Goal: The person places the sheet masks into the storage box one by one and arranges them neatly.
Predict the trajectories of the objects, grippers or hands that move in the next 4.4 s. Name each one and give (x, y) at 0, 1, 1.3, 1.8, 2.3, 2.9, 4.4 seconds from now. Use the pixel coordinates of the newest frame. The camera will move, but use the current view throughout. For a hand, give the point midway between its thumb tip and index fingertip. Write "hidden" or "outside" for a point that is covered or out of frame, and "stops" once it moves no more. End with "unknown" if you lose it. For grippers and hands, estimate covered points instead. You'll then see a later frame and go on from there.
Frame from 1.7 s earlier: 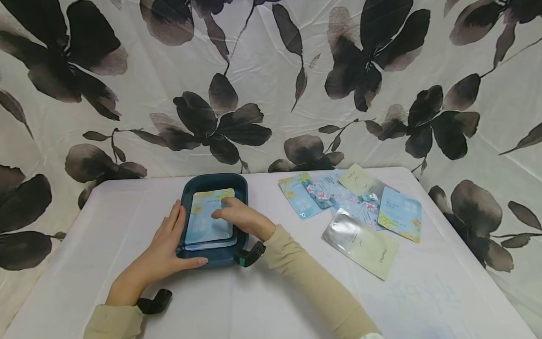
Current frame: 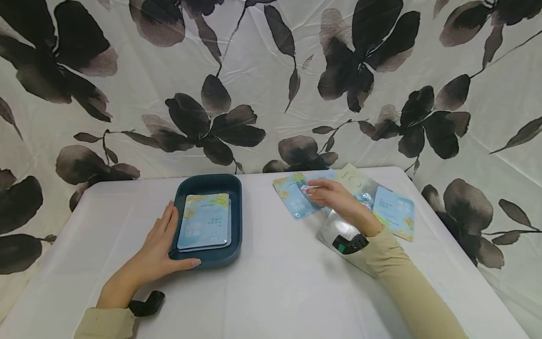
pale green and silver sheet mask packet: (351, 241) (353, 242) (351, 243) (350, 244) (352, 246) (325, 234) (244, 207)
right hand: (302, 187) (337, 228) (340, 228) (341, 229) (340, 222) (321, 218) (252, 193)

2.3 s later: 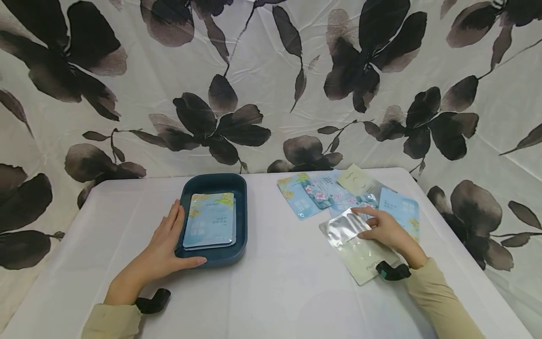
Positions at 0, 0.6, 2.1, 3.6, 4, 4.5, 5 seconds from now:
pale green and silver sheet mask packet: (357, 246) (331, 234) (249, 205) (209, 220) stops
right hand: (345, 223) (325, 218) (257, 193) (213, 208) (219, 193) (270, 183) (328, 179)

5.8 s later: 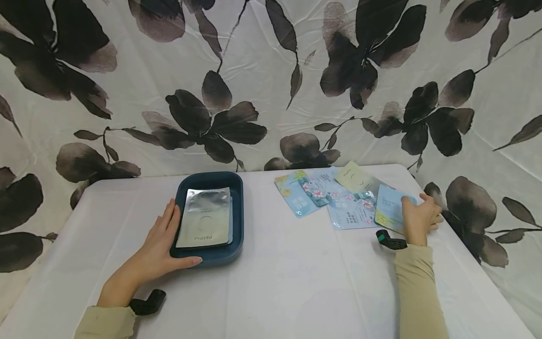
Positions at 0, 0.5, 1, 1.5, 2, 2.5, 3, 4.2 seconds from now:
blue and yellow sheet mask packet: (396, 209) (396, 210) (395, 211) (394, 210) (378, 201) (356, 194) (327, 190) (246, 191)
right hand: (403, 195) (396, 206) (395, 208) (396, 203) (381, 194) (361, 188) (336, 186) (255, 187)

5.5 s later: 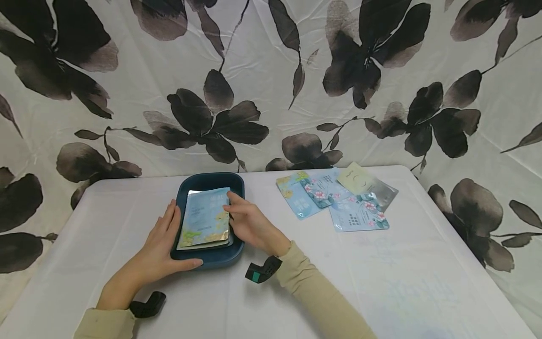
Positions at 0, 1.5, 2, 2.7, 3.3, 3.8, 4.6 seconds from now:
blue sheet mask packet with pink flowers: (358, 212) (358, 212) (358, 212) (353, 213) (345, 225) (331, 237) (298, 255)
right hand: (220, 199) (301, 172) (344, 178) (341, 201) (335, 214) (324, 217) (285, 231)

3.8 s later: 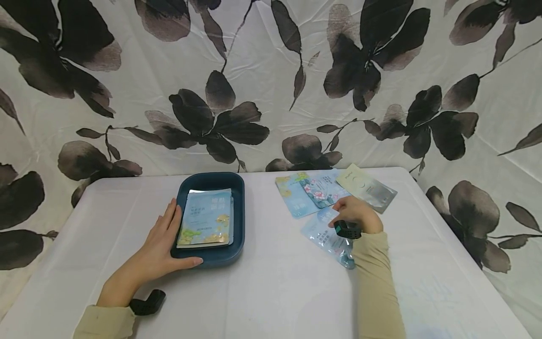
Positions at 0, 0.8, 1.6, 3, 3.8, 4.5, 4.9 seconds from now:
blue sheet mask packet with pink flowers: (331, 237) (299, 254) (280, 220) (225, 208) (204, 212) stops
right hand: (323, 218) (285, 231) (277, 199) (232, 198) (209, 207) (211, 200) (226, 190)

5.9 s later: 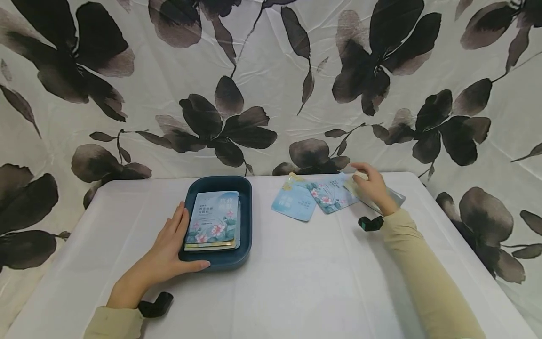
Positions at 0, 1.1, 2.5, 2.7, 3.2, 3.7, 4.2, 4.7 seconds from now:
pale green and silver sheet mask packet: (373, 195) (373, 198) (371, 219) (369, 219) (358, 210) (338, 198) (309, 190) (279, 185)
right hand: (343, 170) (360, 196) (366, 214) (367, 213) (362, 206) (343, 192) (313, 187) (285, 180)

